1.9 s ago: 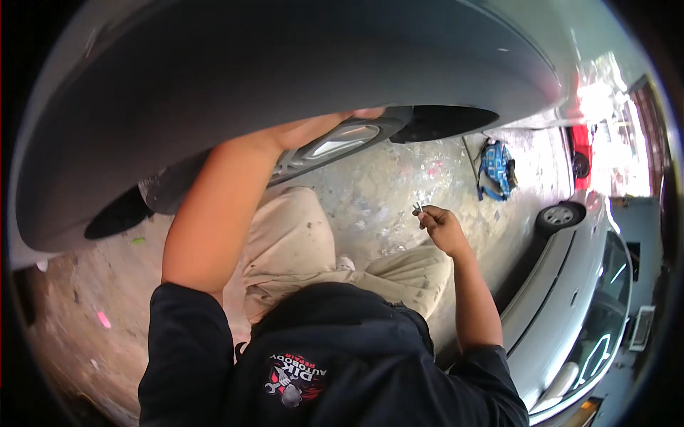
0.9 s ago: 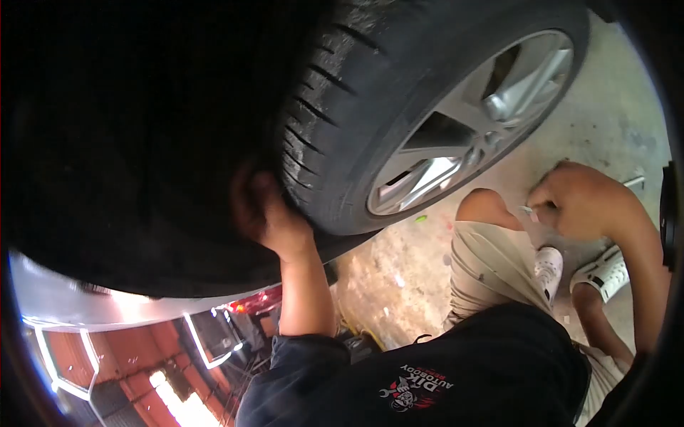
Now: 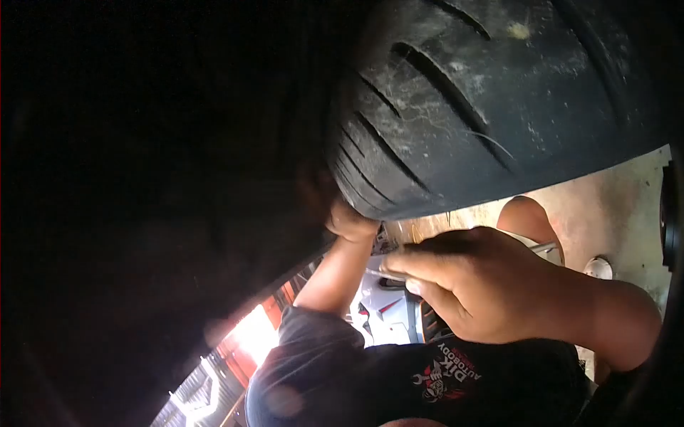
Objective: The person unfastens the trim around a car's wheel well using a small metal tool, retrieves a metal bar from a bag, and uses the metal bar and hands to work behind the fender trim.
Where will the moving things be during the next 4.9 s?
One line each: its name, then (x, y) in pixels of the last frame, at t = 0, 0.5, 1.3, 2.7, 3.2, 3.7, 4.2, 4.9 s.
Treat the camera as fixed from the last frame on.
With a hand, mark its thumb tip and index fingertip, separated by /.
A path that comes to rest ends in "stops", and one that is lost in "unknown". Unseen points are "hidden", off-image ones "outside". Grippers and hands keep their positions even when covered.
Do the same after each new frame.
small hooked metal rod tool: (460, 262) (470, 310) (434, 253) (324, 286) (303, 308) (304, 293) (313, 284) (358, 260)
left hand: (345, 180)/(321, 178) (349, 187)/(325, 171) (353, 182)/(324, 166) (396, 149)/(395, 136) (356, 156)/(352, 138) (340, 172)/(341, 155) (349, 171)/(343, 155) (275, 284)/(271, 266)
right hand: (421, 288)/(392, 266) (424, 342)/(391, 308) (297, 311)/(286, 288) (281, 263)/(290, 268) (275, 262)/(295, 277) (274, 262)/(291, 252) (251, 220)/(297, 246) (295, 215)/(305, 191)

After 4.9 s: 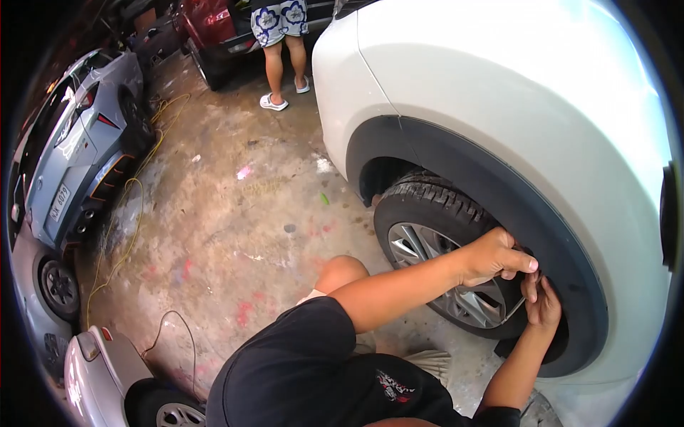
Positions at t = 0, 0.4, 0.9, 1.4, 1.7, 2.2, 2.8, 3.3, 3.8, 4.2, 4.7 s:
small hooked metal rod tool: (519, 303) (520, 293) (519, 296) (510, 285) (509, 283) (511, 289) (516, 289) (519, 294) (512, 302) (521, 332) (527, 320)
left hand: (536, 265)/(541, 256) (537, 264)/(540, 254) (538, 262)/(539, 257) (537, 260)/(539, 250) (535, 260)/(537, 251) (535, 260)/(535, 260) (534, 258)/(537, 257) (536, 260)/(539, 255) (528, 265)/(532, 265) (545, 306)/(532, 302) (550, 295)/(545, 301)
right hand: (542, 277)/(537, 262) (542, 274)/(539, 258) (543, 274)/(537, 261) (536, 268)/(531, 256) (540, 271)/(530, 260) (552, 265)/(537, 249) (550, 273)/(543, 255) (551, 270)/(544, 260) (550, 286)/(551, 264) (558, 303)/(559, 293) (536, 301)/(534, 288)

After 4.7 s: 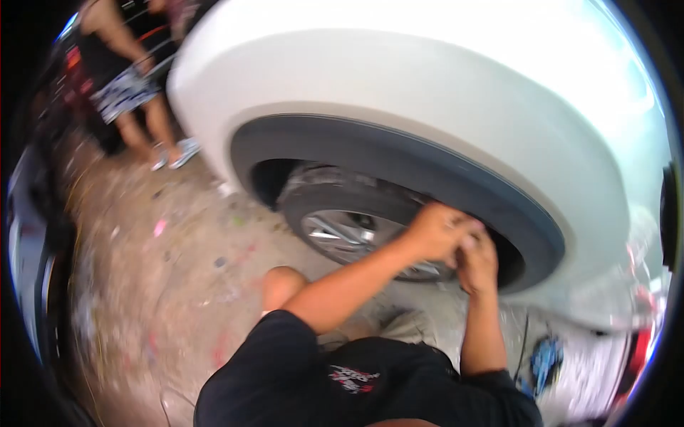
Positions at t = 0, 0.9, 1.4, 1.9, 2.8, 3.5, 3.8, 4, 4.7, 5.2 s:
small hooked metal rod tool: (466, 256) (460, 247) (451, 271) (458, 261) (438, 298) (463, 258) (457, 262) (450, 264) (455, 273) (462, 271)
left hand: (477, 225)/(475, 232) (475, 225)/(479, 222) (478, 227)/(481, 221) (482, 227)/(482, 217) (485, 231)/(485, 219) (480, 232)/(482, 223) (484, 234)/(487, 223) (484, 230)/(486, 223) (482, 236)/(486, 225) (492, 229)/(489, 230)
right hand: (466, 236)/(459, 224) (459, 248)/(452, 245) (458, 265)/(447, 267) (464, 259)/(449, 263) (469, 257)/(451, 259) (473, 239)/(457, 240) (472, 246)/(457, 248) (472, 249)/(452, 254) (476, 253)/(456, 264) (473, 249)/(458, 257)

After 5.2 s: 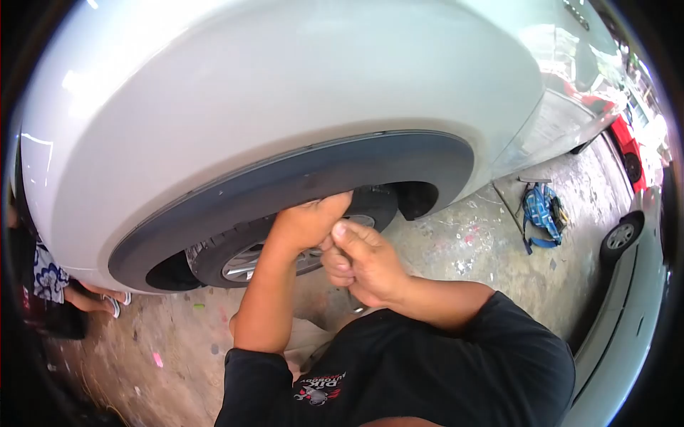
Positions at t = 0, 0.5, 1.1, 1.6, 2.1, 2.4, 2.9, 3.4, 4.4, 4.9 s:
small hooked metal rod tool: (342, 256) (337, 239) (330, 220) (325, 209) (321, 214) (331, 234) (320, 236) (307, 241) hidden hidden
left hand: (346, 186)/(348, 185) (370, 238)/(362, 225) (344, 202)/(332, 189) (344, 211)/(330, 179) (344, 198)/(327, 172) (360, 200)/(338, 171) (357, 199)/(333, 173) (325, 213)/(301, 175) (293, 176)/(283, 157) (283, 178)/(279, 161)
right hand: (338, 225)/(328, 246) (345, 268)/(339, 287) (314, 203)/(312, 207) (311, 193)/(306, 185) (304, 174)/(303, 178) (298, 173)/(299, 176) (287, 169)/(291, 156) (307, 194)/(301, 183) (279, 184)/(278, 174) (297, 174)/(295, 160)

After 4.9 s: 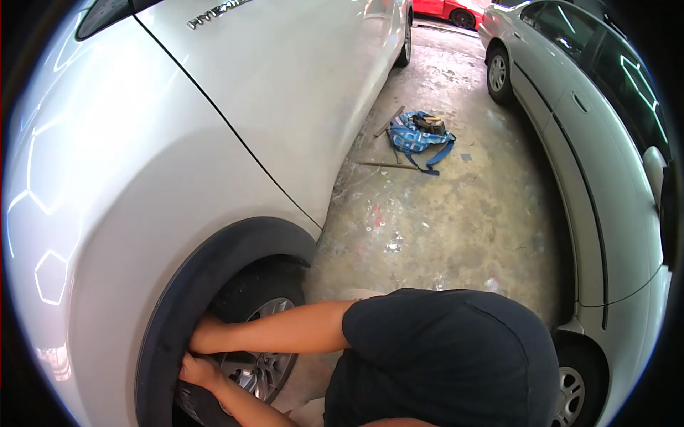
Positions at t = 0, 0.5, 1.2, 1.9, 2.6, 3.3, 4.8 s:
small hooked metal rod tool: hidden (198, 333) (218, 322) (242, 309) (219, 340) (352, 279) (344, 309)
left hand: (175, 344)/(167, 335) (175, 338)/(169, 332) (174, 346)/(163, 344) (181, 357)/(176, 355) (171, 357)/(165, 351) (175, 364)/(166, 360) (183, 365)/(166, 357)
right hand: (177, 336)/(172, 328) (198, 338)/(184, 327) (175, 335)/(168, 325) (219, 350)/(223, 344) (215, 353)/(210, 342) (368, 280)/(365, 276) (352, 304)/(351, 302)

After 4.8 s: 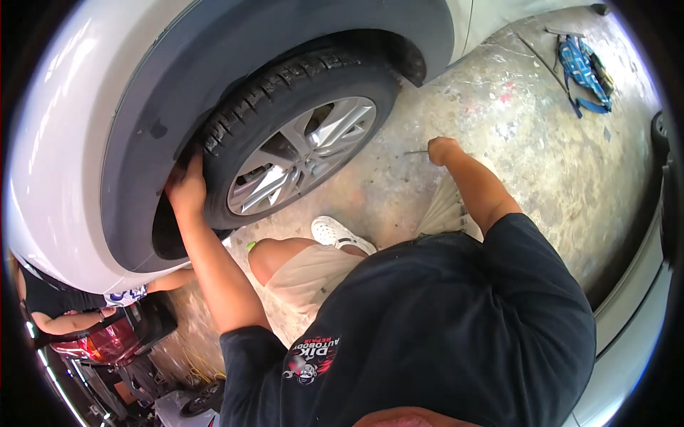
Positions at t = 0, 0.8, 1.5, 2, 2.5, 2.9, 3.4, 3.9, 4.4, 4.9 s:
left hand: (198, 147)/(181, 134) (202, 155)/(187, 148) (254, 383)/(249, 373) (314, 414)/(309, 395) outside/(455, 418) (567, 374)/(560, 361) (610, 280)/(602, 262) unknown
right hand: (437, 156)/(436, 152) (472, 176)/(483, 166) (520, 383)/(525, 376) outside outside unknown

